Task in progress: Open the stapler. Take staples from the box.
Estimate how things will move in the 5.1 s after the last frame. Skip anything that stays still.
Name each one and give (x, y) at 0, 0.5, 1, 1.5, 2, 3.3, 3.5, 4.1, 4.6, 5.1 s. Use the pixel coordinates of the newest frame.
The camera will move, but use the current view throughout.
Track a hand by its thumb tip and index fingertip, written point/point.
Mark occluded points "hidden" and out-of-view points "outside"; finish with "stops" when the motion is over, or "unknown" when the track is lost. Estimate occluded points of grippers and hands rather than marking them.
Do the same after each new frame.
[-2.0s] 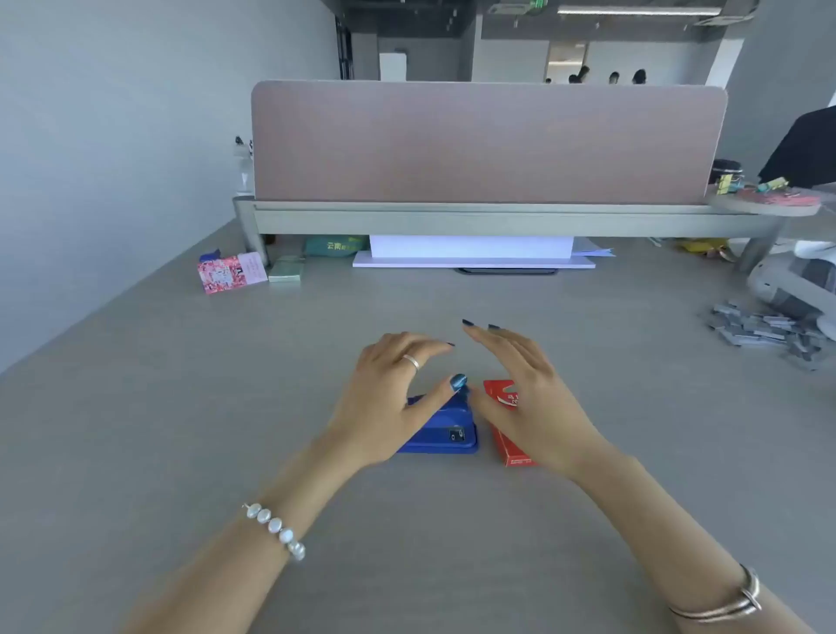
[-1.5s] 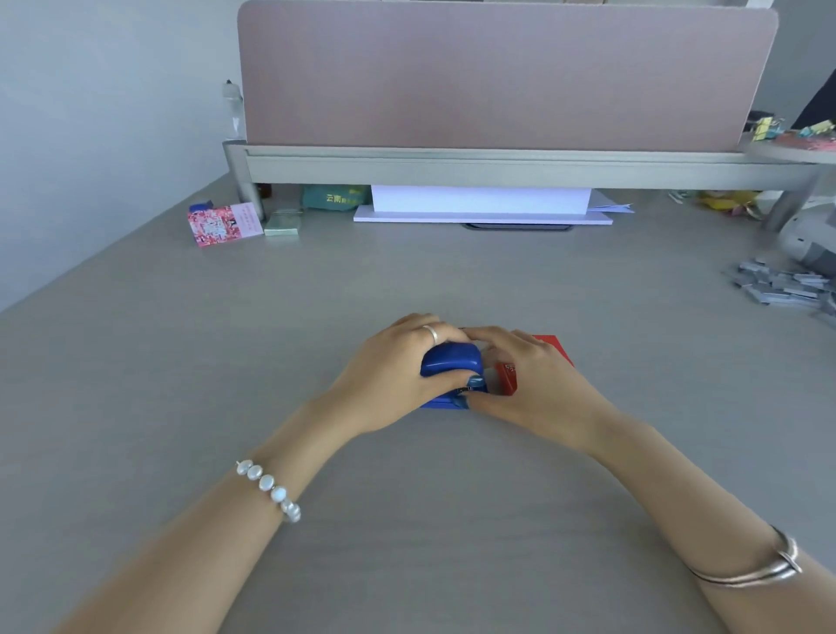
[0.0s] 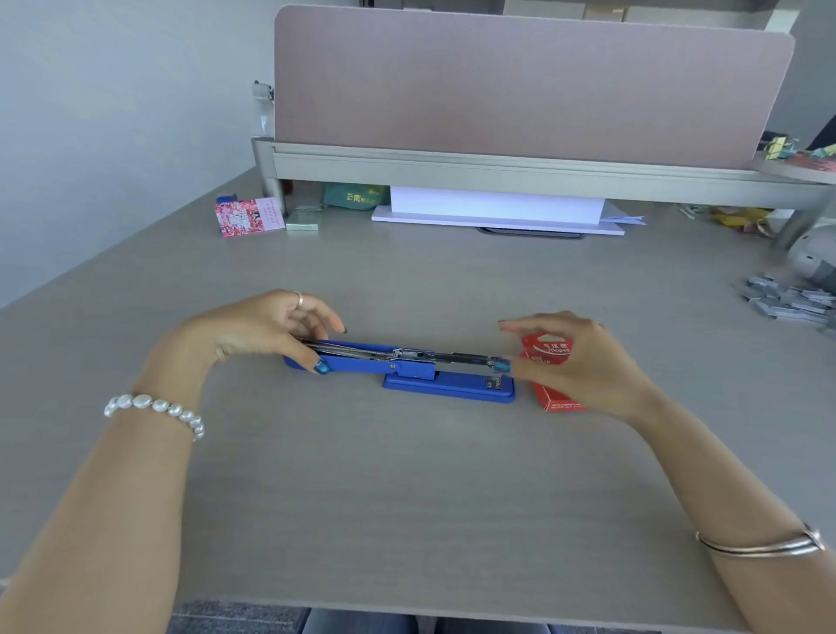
blue stapler: (411, 370) (443, 371) stops
red staple box: (554, 374) (572, 355) (547, 328) (527, 333) (526, 338) (526, 329) (524, 326) (519, 323) (511, 323) (541, 309)
left hand: (321, 374)/(343, 337) (430, 307)/(430, 300) (519, 324)/(535, 293) (501, 333)/(513, 317) (463, 327)/(516, 316) (523, 343)/(507, 347) (505, 329)/(501, 338) (524, 329)/(517, 331) (514, 326)/(506, 335) (491, 309)/(492, 307)
right hand: (506, 362)/(499, 322) (543, 390)/(529, 326) (559, 327)/(505, 311) (521, 364)/(515, 347) (523, 366)/(515, 344) (522, 347)/(513, 321) (522, 345)/(512, 327) (523, 342)/(516, 323) (516, 345)/(509, 323) (544, 326)/(538, 302)

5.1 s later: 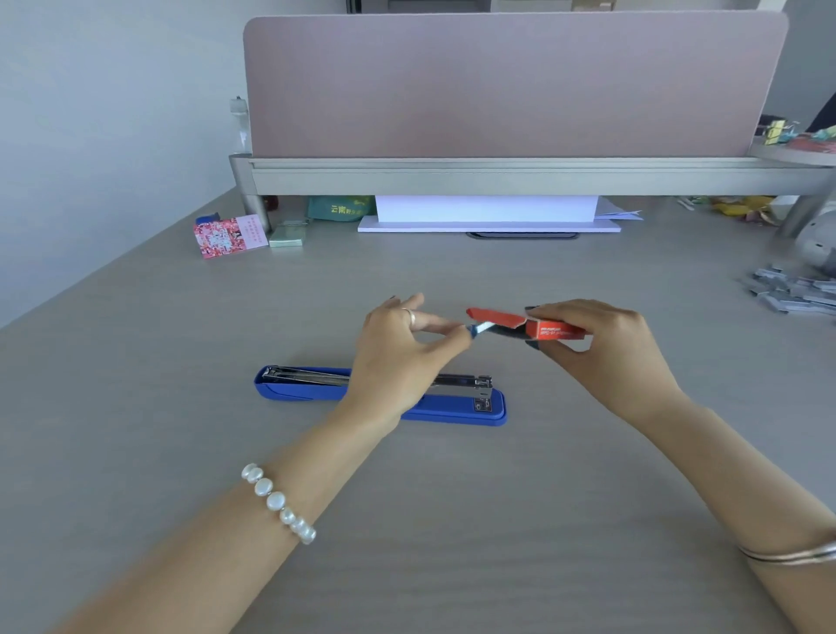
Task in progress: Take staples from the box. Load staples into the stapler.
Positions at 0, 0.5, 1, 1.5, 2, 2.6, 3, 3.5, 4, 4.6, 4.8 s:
red staple box: (526, 325) (519, 327) (502, 338) (495, 345) (497, 350) (499, 361) (528, 344) (551, 372) (574, 420) stops
silver staple strip: (482, 327) (493, 300) (486, 292) (484, 283) (488, 286) (493, 297) (468, 281) (465, 302) (461, 301) (453, 295) (486, 324)
left hand: (473, 327)/(475, 323) (478, 310)/(489, 299) (474, 297)/(479, 286) (476, 289)/(472, 279) (477, 293)/(472, 282) (483, 303)/(479, 288) (458, 290)/(460, 281) (456, 306)/(460, 306) (450, 300)/(454, 303) (437, 295)/(445, 302) (469, 319)/(477, 325)
right hand: (535, 339)/(527, 314) (524, 349)/(518, 300) (511, 356)/(514, 296) (519, 319)/(524, 298) (522, 308)/(519, 304) (510, 342)/(513, 323) (540, 328)/(547, 317) (555, 386)/(548, 383) (498, 431)/(498, 387) (497, 364)/(485, 316) (492, 352)/(488, 303)

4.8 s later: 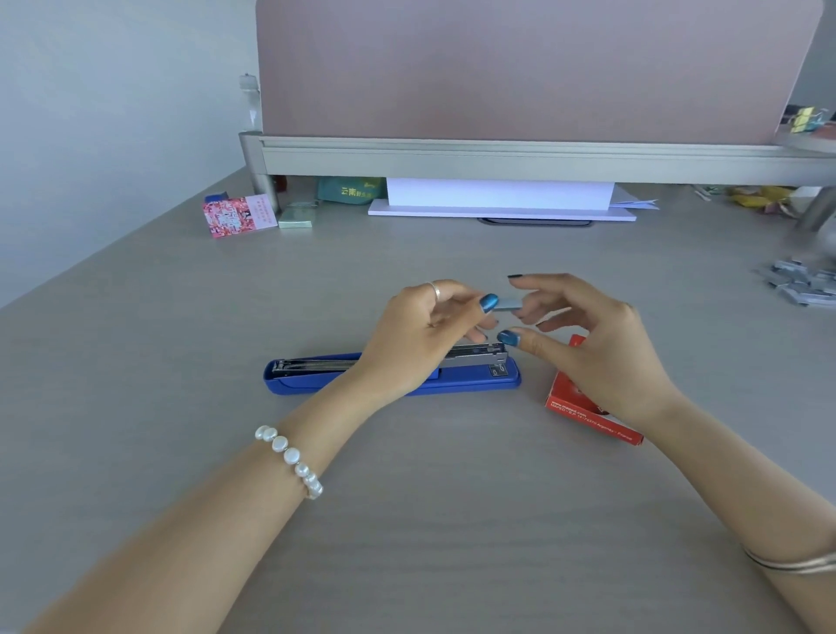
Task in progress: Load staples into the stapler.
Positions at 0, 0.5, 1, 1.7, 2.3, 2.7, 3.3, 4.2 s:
silver staple strip: (504, 306) (508, 319) (471, 307) (456, 349) stops
silver staple strip: hidden (533, 315) (531, 310) (494, 345) (489, 346) stops
left hand: (487, 300)/(495, 307) (491, 316)/(499, 321) (458, 314)/(468, 304) (436, 350)/(449, 341) (438, 353)/(448, 344) (439, 353)/(450, 343) (438, 353)/(448, 343) (437, 364)/(455, 335)
right hand: (511, 335)/(508, 284) (540, 320)/(528, 306) (544, 314)/(541, 301) (511, 344)/(499, 331) (505, 346)/(494, 332) stops

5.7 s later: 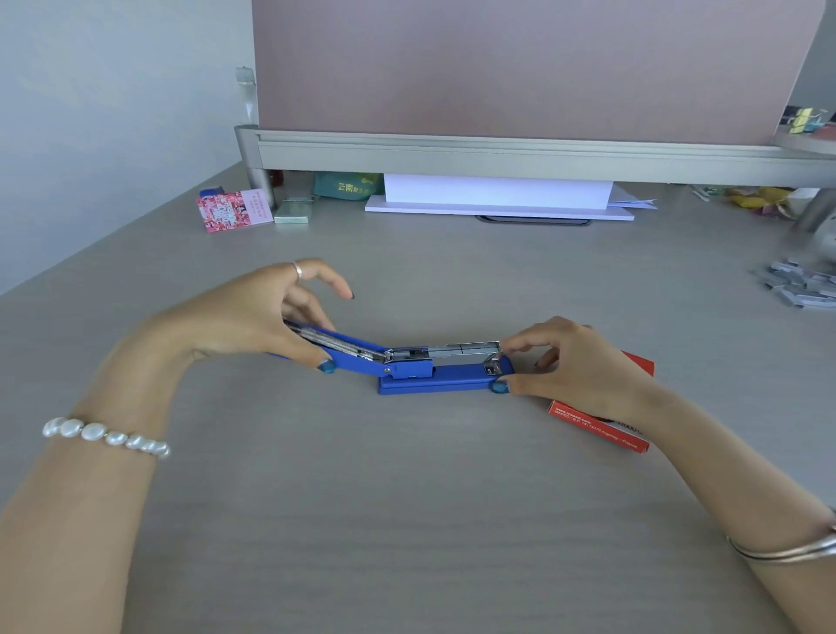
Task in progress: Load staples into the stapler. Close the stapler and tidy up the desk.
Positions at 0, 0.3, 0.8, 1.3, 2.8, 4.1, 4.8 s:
blue stapler: (411, 366) (412, 362) (439, 348) (451, 357) (459, 359) (458, 359) (448, 356)
red staple box: (601, 412) (601, 412) (601, 412) (601, 412) (601, 412) (571, 382) (561, 370)
left hand: (334, 374)/(356, 305) (366, 320)/(354, 205) (457, 324)/(472, 263) (464, 342)/(487, 312) (462, 347)/(486, 320) (459, 349)/(483, 318) (441, 354)/(463, 319)
right hand: (495, 381)/(489, 357) (493, 385)/(486, 359) (494, 386)/(487, 359) (493, 386)/(486, 358) (565, 429)/(532, 319) (555, 435)/(507, 351) (570, 419)/(553, 381)

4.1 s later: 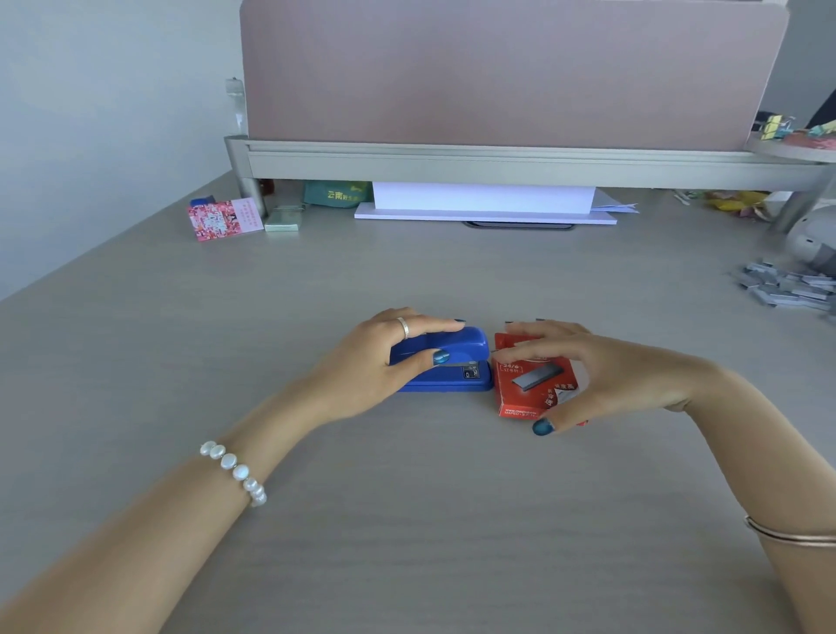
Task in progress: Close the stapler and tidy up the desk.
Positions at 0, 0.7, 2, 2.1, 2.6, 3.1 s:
blue stapler: (441, 361) (431, 358) (440, 273) (440, 267) (442, 243) (444, 240)
red staple box: (536, 378) (531, 370) (514, 265) (514, 258) (518, 236) (516, 233)
left hand: (442, 351)/(465, 320) (425, 356)/(445, 321) (428, 267)/(432, 255) (428, 260)/(432, 249) (428, 238)/(433, 228) (430, 235)/(432, 225)
right hand: (534, 432)/(488, 352) (549, 416)/(534, 380) (527, 303)/(510, 281) (526, 296)/(511, 275) (526, 269)/(515, 252) (522, 266)/(513, 249)

